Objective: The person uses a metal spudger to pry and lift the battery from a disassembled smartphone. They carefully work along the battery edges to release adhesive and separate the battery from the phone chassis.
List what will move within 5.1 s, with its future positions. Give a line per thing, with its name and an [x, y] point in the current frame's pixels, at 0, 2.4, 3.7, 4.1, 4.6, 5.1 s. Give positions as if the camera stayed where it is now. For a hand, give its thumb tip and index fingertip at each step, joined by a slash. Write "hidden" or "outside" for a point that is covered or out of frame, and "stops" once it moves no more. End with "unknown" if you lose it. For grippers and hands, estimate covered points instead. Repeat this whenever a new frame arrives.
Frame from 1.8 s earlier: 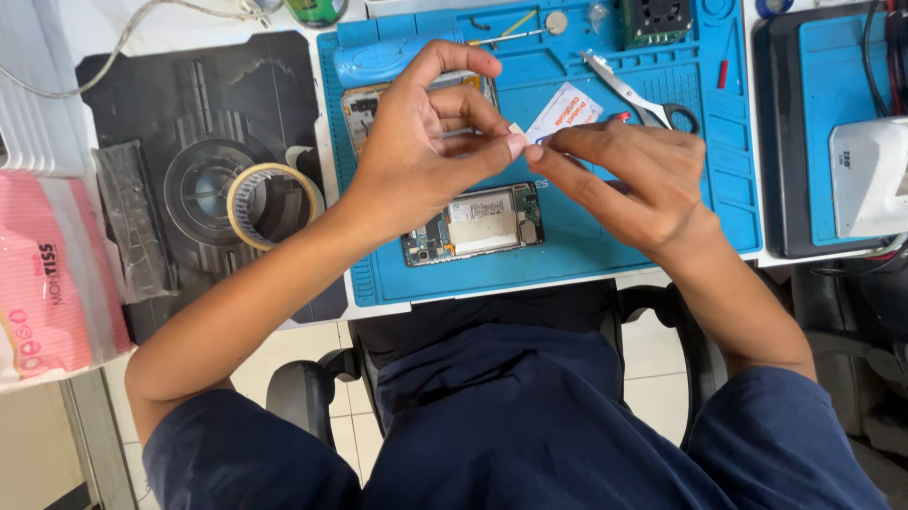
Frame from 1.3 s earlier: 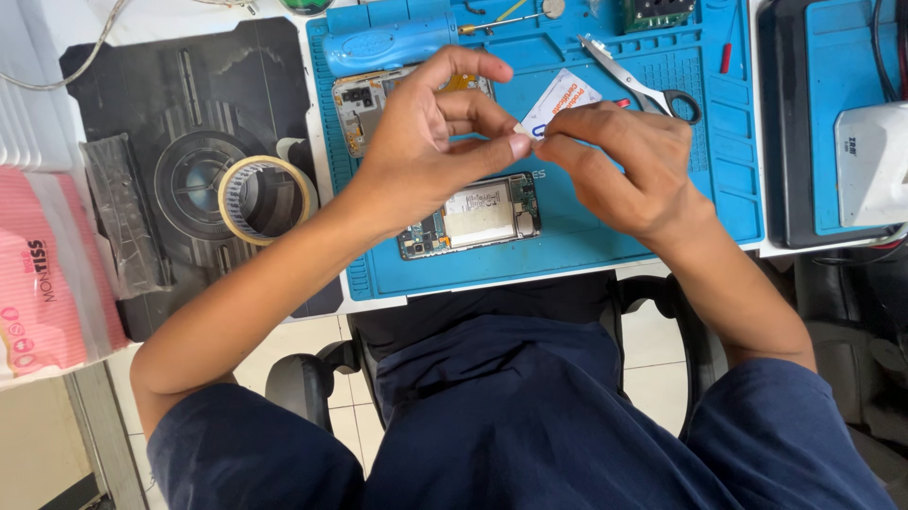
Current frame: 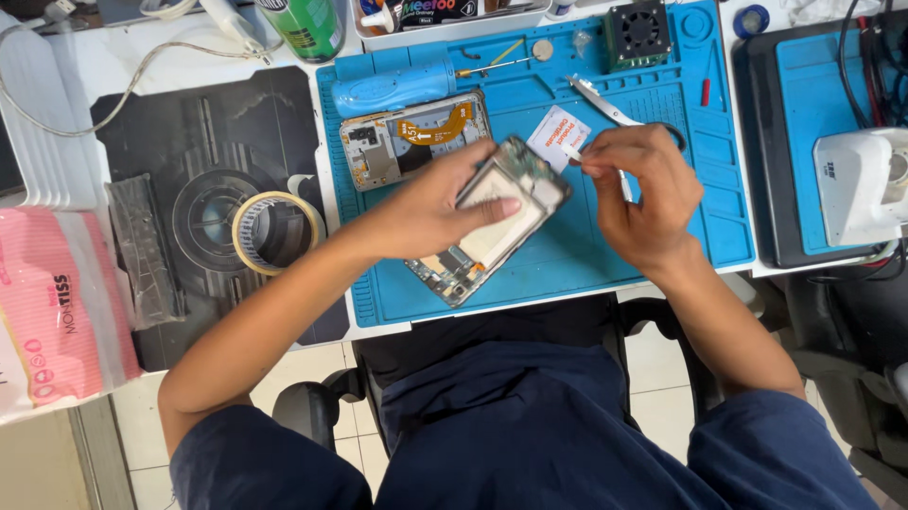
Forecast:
opened smartphone with battery: [490, 221] [471, 163] [489, 157] stops
metal tweezers (prying tool): hidden hidden [679, 192] [665, 193] [636, 195] [616, 192]
small piece of beige tape: [573, 159] [519, 156] [542, 172] [545, 179] [548, 176] [541, 178]
left hand: [523, 208]/[519, 182] [504, 156]/[499, 128] [530, 182]/[508, 137] stops
right hand: [591, 151]/[599, 157] outside [585, 192]/[609, 196] [626, 186]/[605, 119] [619, 200]/[624, 169] [618, 195]/[616, 177]

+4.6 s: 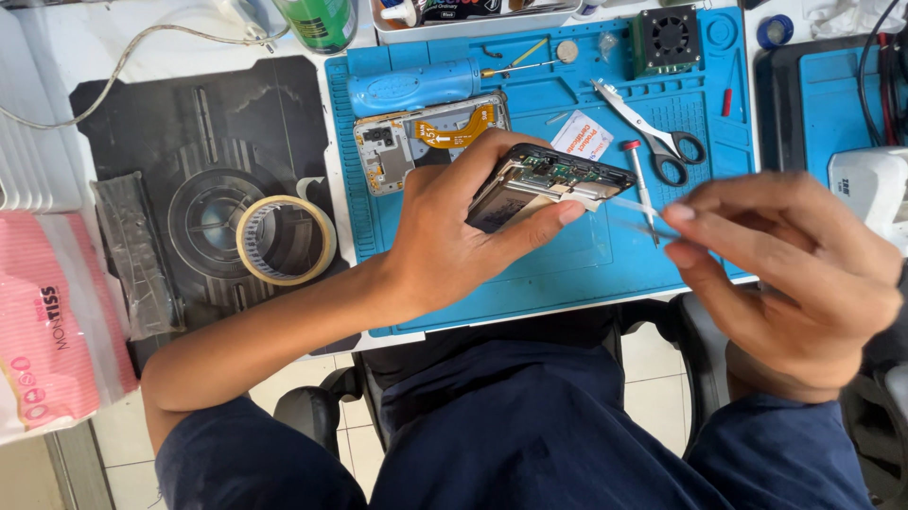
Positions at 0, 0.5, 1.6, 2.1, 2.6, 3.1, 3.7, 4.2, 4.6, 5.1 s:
metal tweezers (prying tool): [681, 231] [660, 227] [644, 216] [638, 210] [661, 208] [638, 204] [633, 206] [628, 204] stops
right hand: [658, 232]/[673, 205] [660, 227]/[665, 214] [659, 230]/[659, 202] [663, 210]/[657, 184] [665, 208]/[673, 184] [635, 205]/[653, 187] [632, 209]/[649, 182] [632, 210]/[645, 184] [627, 206]/[646, 186] [622, 206]/[643, 183]

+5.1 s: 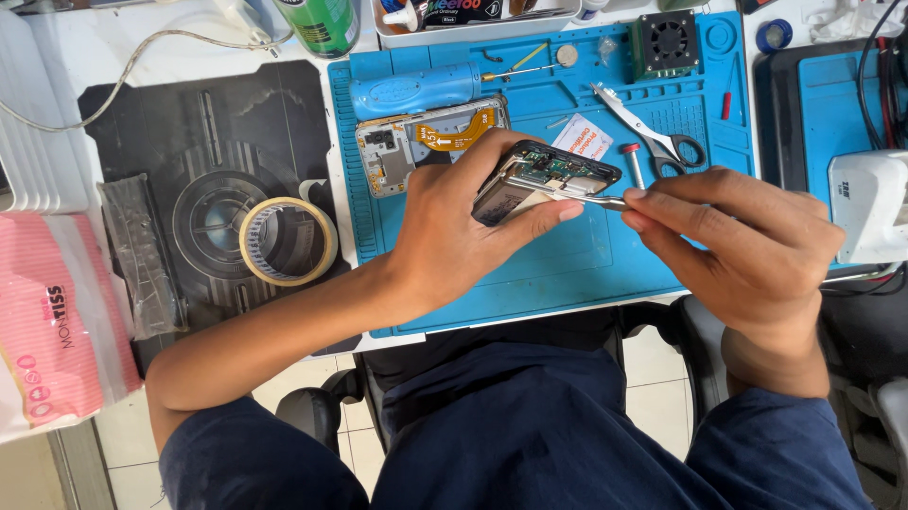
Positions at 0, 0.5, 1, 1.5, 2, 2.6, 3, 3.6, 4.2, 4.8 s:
right hand: [621, 207]/[641, 185] [620, 203]/[643, 193] [627, 211]/[650, 196] [631, 210]/[653, 192] [634, 202]/[663, 186] [630, 207]/[657, 194] [629, 207]/[651, 194] [625, 207]/[645, 183] [630, 204]/[648, 184] [627, 209]/[659, 192]

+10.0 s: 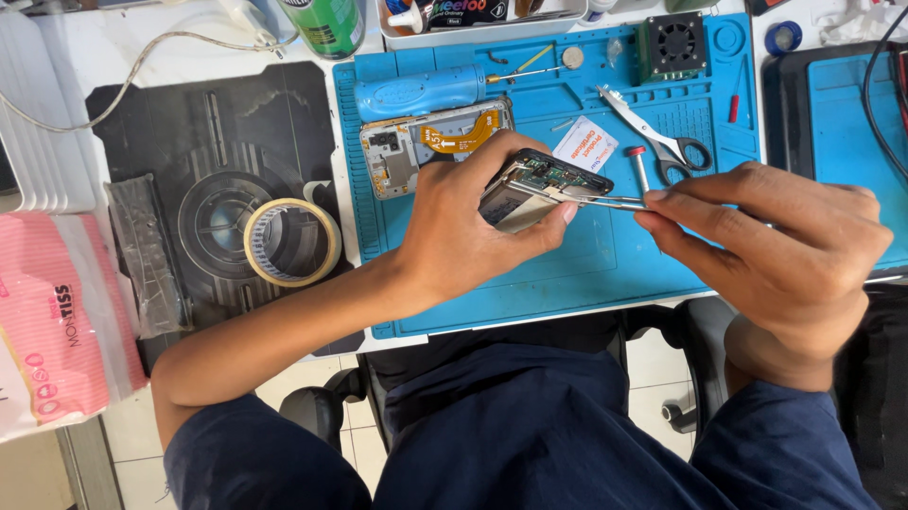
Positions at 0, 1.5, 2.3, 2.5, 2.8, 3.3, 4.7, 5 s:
right hand: [640, 213]/[665, 191] [638, 211]/[667, 188] [640, 216]/[661, 187] [640, 211]/[666, 187] [642, 214]/[662, 192] [643, 204]/[654, 202] stops

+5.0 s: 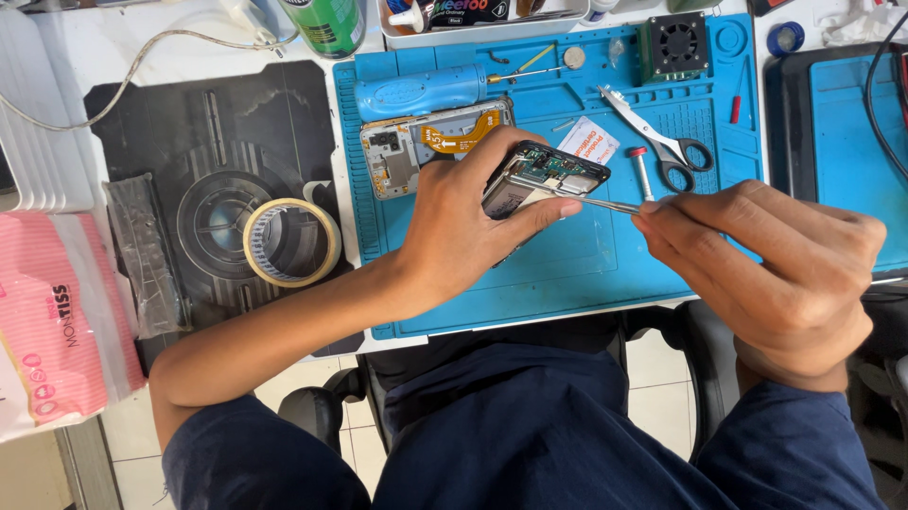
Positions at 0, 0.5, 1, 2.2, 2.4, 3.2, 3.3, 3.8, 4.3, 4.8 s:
right hand: [637, 221]/[651, 207] [640, 221]/[648, 211] [635, 221]/[649, 204] [630, 216]/[643, 202] [630, 222]/[639, 204] [627, 221]/[629, 207] [626, 221]/[633, 207] [619, 224]/[639, 216] [614, 222]/[631, 204] [616, 220]/[634, 200]

